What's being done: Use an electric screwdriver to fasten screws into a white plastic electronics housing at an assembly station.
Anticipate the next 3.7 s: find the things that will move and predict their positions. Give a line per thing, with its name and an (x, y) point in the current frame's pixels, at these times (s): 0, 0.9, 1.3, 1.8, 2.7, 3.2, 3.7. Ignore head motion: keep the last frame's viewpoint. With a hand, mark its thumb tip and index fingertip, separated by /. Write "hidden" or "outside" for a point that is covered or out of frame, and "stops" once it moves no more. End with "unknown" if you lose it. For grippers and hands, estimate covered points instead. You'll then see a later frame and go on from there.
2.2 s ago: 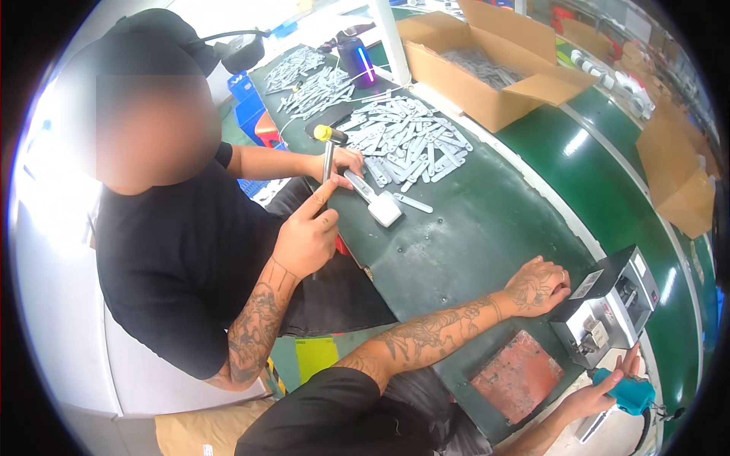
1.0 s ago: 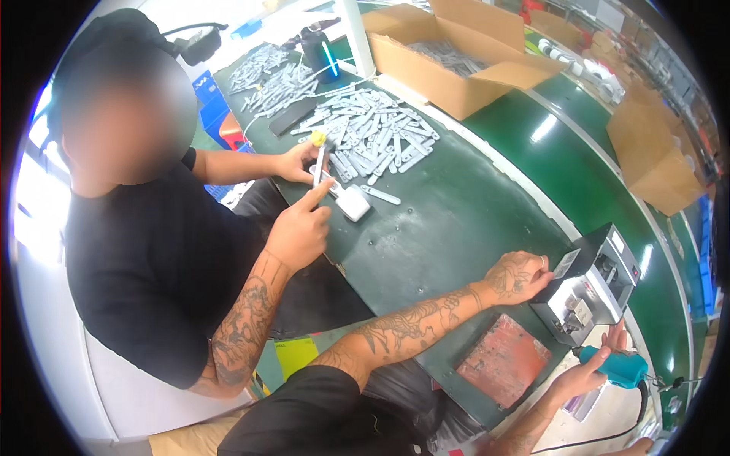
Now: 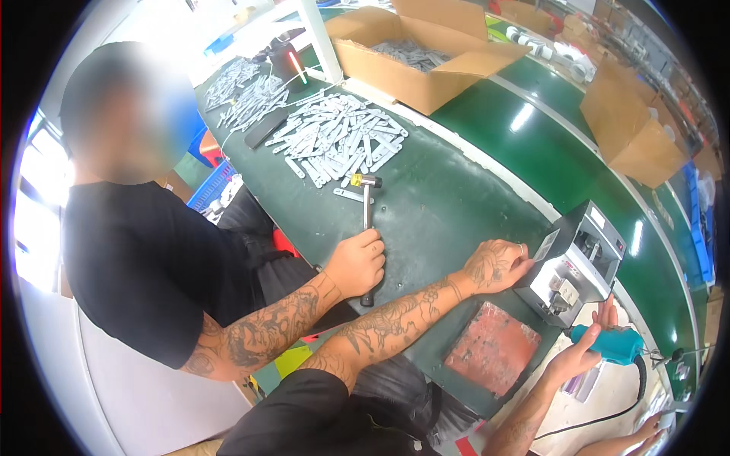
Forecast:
teal electric screwdriver: (609, 343) (609, 405) (604, 446) (612, 419) (592, 378) (587, 360) (587, 360)
white handheld fan with purple battery: hidden (612, 366) (588, 358) (584, 355) (512, 344) (496, 344) (494, 364)
left hand: (530, 262)/(521, 263) (584, 335)/(585, 326) (578, 373)/(582, 339) (563, 356)/(580, 336) (508, 347)/(514, 324) (487, 352)/(494, 332) (474, 361)/(485, 352)
right hand: (600, 322)/(615, 306) (574, 374)/(598, 359) (571, 419)/(593, 407) (581, 397)/(600, 388) (550, 368)/(569, 355) (495, 364)/(537, 343) (502, 389)/(552, 356)

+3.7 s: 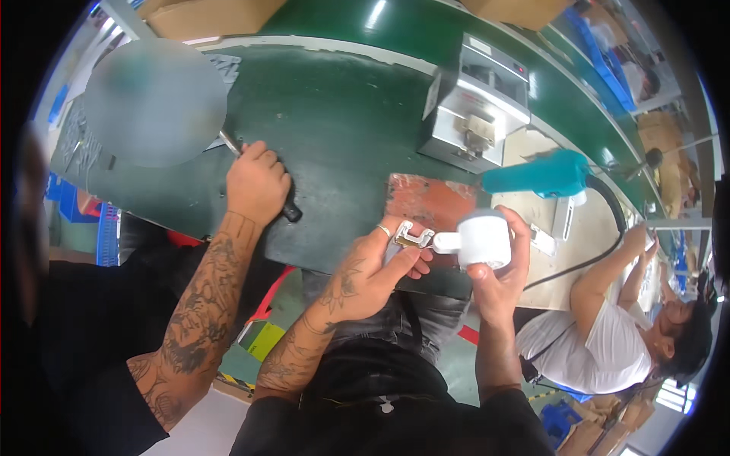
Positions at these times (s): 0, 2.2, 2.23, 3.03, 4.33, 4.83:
white handheld fan with purple battery: (439, 242) (431, 236) (430, 236) (430, 239) (428, 231) (436, 229)
white plastic handle cover: (542, 239) (497, 268) (490, 271) (451, 266) (434, 258) (437, 253)
left hand: (415, 248)/(422, 233) (424, 237)/(449, 229) (424, 237)/(449, 230) (418, 241)/(450, 230) (392, 233)/(410, 210) (396, 227)/(415, 202)
right hand: (464, 265)/(499, 206) (480, 278)/(511, 246) (467, 285)/(503, 251) (438, 276)/(462, 243) (426, 290)/(437, 288) (428, 283)/(441, 280)

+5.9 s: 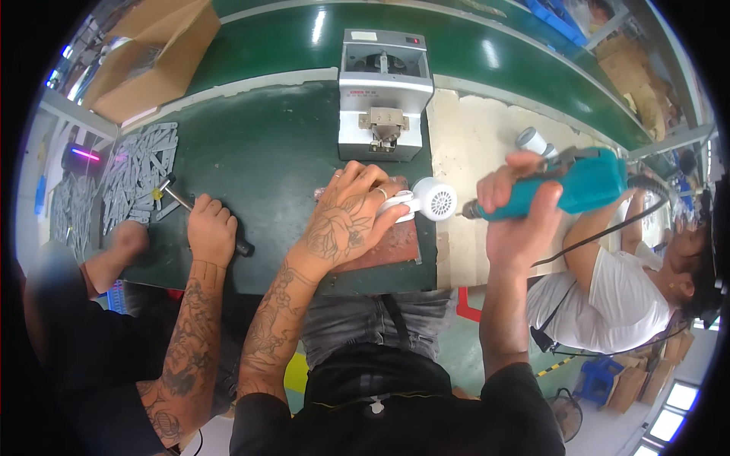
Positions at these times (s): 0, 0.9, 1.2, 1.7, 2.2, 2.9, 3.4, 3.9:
teal electric screwdriver: (553, 188) (429, 85) (469, 125) (456, 132) (463, 127) (446, 94) (477, 159) (473, 160)
white handheld fan with purple battery: (407, 204) (377, 201) (382, 197) (380, 196) (379, 199) (381, 201) (386, 197) (393, 185)
white plastic handle cover: (395, 207) (367, 205) (372, 200) (372, 197) (371, 201) (372, 203) (378, 198) (390, 182)
right hand: (561, 188)/(513, 160) (391, 84)/(384, 94) (439, 127)/(422, 119) (426, 136)/(417, 146) (433, 123)/(420, 124) (404, 88)/(394, 100) (444, 167)/(426, 155) (434, 175)/(426, 173)

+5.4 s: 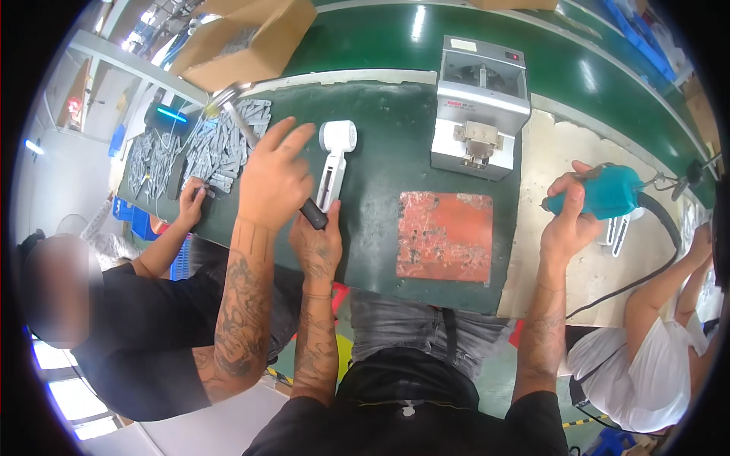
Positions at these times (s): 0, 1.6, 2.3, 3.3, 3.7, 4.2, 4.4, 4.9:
teal electric screwdriver: (595, 195) (607, 273) (524, 104) (546, 167) (550, 144) (515, 108) (568, 166) (551, 192)
white handheld fan with purple battery: (333, 165) (228, 194) stops
white plastic handle cover: (330, 185) (215, 191) stops
white handheld fan: (609, 231) (493, 225) (467, 227) (466, 214) (464, 211) (459, 214) (464, 212) (466, 212)
left hand: (336, 205)/(320, 204) (490, 241)/(487, 220) (480, 244)/(482, 210) (479, 236)/(477, 201) (479, 232)/(478, 199) (471, 225)/(475, 200) stops
right hand: (572, 178)/(575, 162) (596, 283)/(576, 229) (492, 96)/(482, 93) (516, 164)/(507, 161) (525, 132)/(509, 133) (486, 101)/(482, 107) (538, 159)/(514, 146) (527, 195)/(510, 179)

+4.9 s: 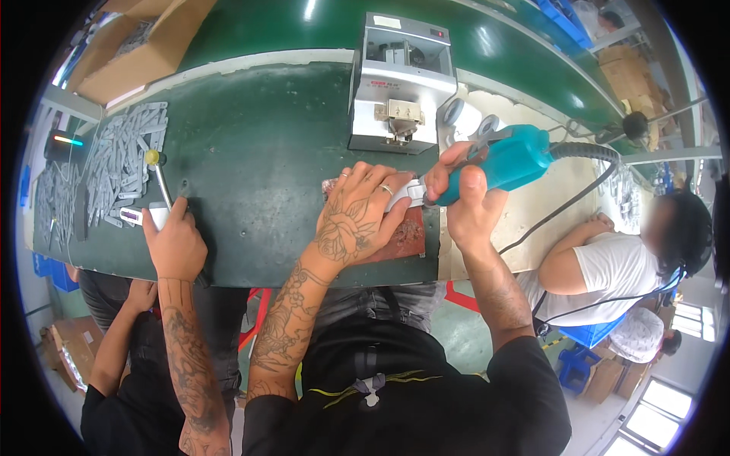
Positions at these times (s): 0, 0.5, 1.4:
teal electric screwdriver: (493, 166) (496, 168) (537, 269)
white handheld fan: (408, 193) (417, 194) (205, 178)
left hand: (405, 204)/(408, 176) (404, 209)/(407, 186) (484, 181)/(472, 144)
right hand: (476, 173)/(445, 155) (474, 180)/(446, 165) (532, 296)/(499, 240)

